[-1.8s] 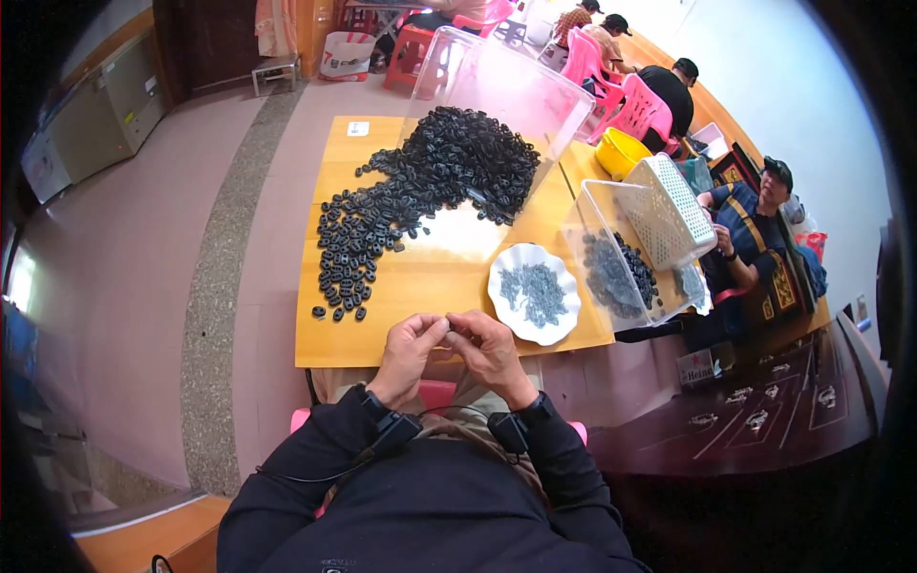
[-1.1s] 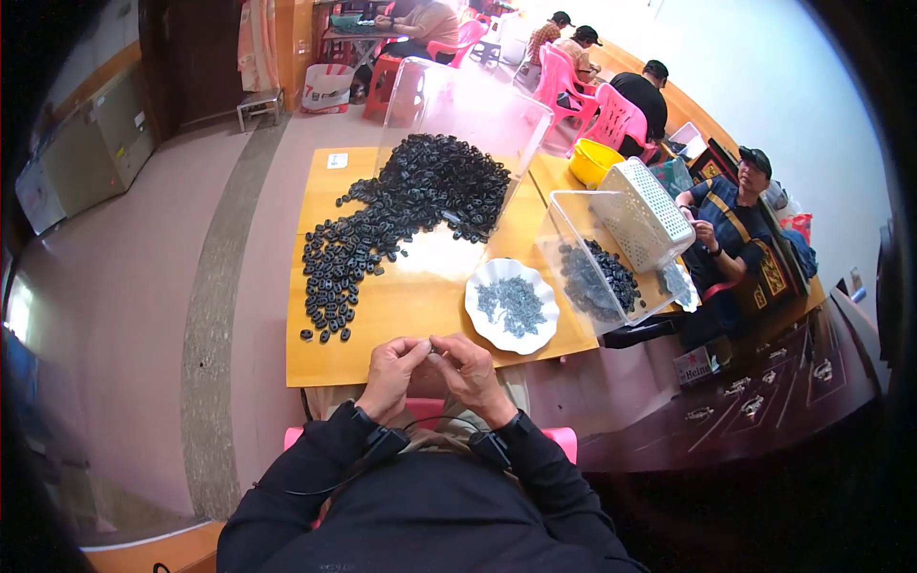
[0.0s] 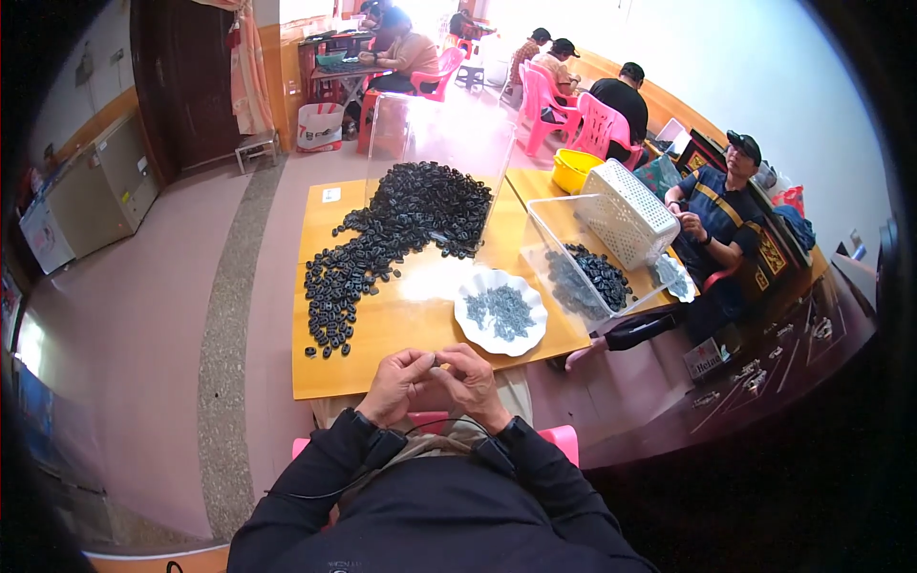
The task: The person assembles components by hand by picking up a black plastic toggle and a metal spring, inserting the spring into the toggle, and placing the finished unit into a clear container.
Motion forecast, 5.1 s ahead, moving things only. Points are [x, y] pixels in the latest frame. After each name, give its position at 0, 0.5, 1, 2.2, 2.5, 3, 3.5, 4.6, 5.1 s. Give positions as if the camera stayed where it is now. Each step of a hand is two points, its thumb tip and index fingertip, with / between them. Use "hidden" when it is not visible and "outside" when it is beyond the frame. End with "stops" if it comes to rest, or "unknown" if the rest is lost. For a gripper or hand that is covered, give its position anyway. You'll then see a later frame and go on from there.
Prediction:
black oval plastic toggle shell: [436, 362] [436, 357] [433, 356] [426, 352] [392, 341] [387, 321] [381, 302] stops
small black plastic toggle plunger: [396, 272] [396, 272] [396, 272] [396, 272] [396, 272] [396, 272] [396, 272] [407, 292] [408, 328]
left hand: [427, 356]/[433, 358] [427, 353]/[434, 350] [425, 351]/[433, 349] [425, 351]/[427, 342] [408, 340]/[407, 330] [388, 324]/[378, 312] [396, 324]/[390, 313] [402, 332]/[400, 325] [407, 330]/[413, 329]
right hand: [436, 370]/[438, 356] [437, 369]/[438, 356] [516, 335]/[519, 324] [517, 321]/[513, 315] [516, 318]/[514, 313] [514, 316]/[510, 311] [499, 311]/[501, 308] [416, 295]/[413, 295] [416, 330]/[413, 328]

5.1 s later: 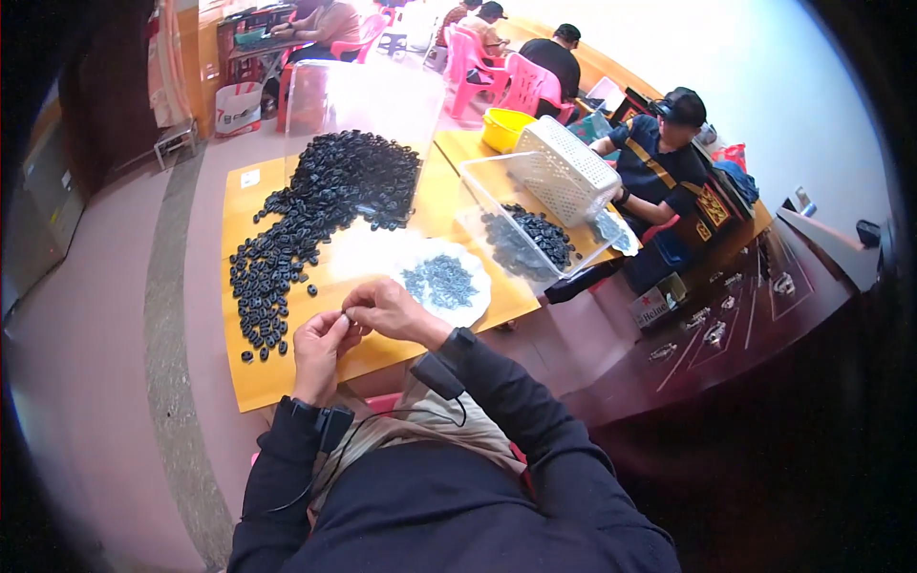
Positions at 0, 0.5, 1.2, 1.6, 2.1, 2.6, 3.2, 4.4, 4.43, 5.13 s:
small black plastic toggle plunger: [344, 314] [365, 329] [369, 329] [372, 330] [378, 333] [380, 332] [388, 336] stops
small metal spring: hidden hidden hidden hidden hidden [439, 296] [397, 334] stops
left hand: [343, 316]/[350, 314] [360, 325]/[364, 325] [366, 329]/[367, 326] [369, 330]/[368, 328] [372, 333]/[374, 330] [376, 333]/[375, 327] [384, 338]/[385, 330] stops
right hand: [353, 315]/[350, 313] [451, 304]/[454, 300] [452, 297]/[454, 301] [454, 293]/[453, 293] [454, 288]/[455, 286] [439, 297]/[437, 300] [401, 332]/[398, 331] [398, 336]/[398, 338] stops

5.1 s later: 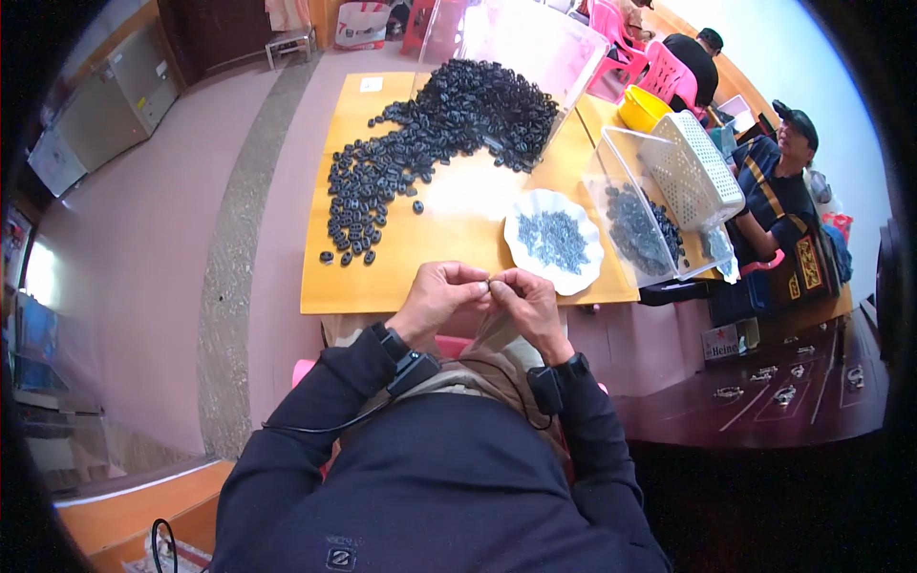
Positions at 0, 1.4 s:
black oval plastic toggle shell: [418, 206] [435, 219]
small black plastic toggle plunger: [487, 282] [416, 247]
left hand: [483, 284]/[487, 278] [411, 248]/[413, 242]
right hand: [493, 283]/[490, 287] [444, 224]/[447, 219]

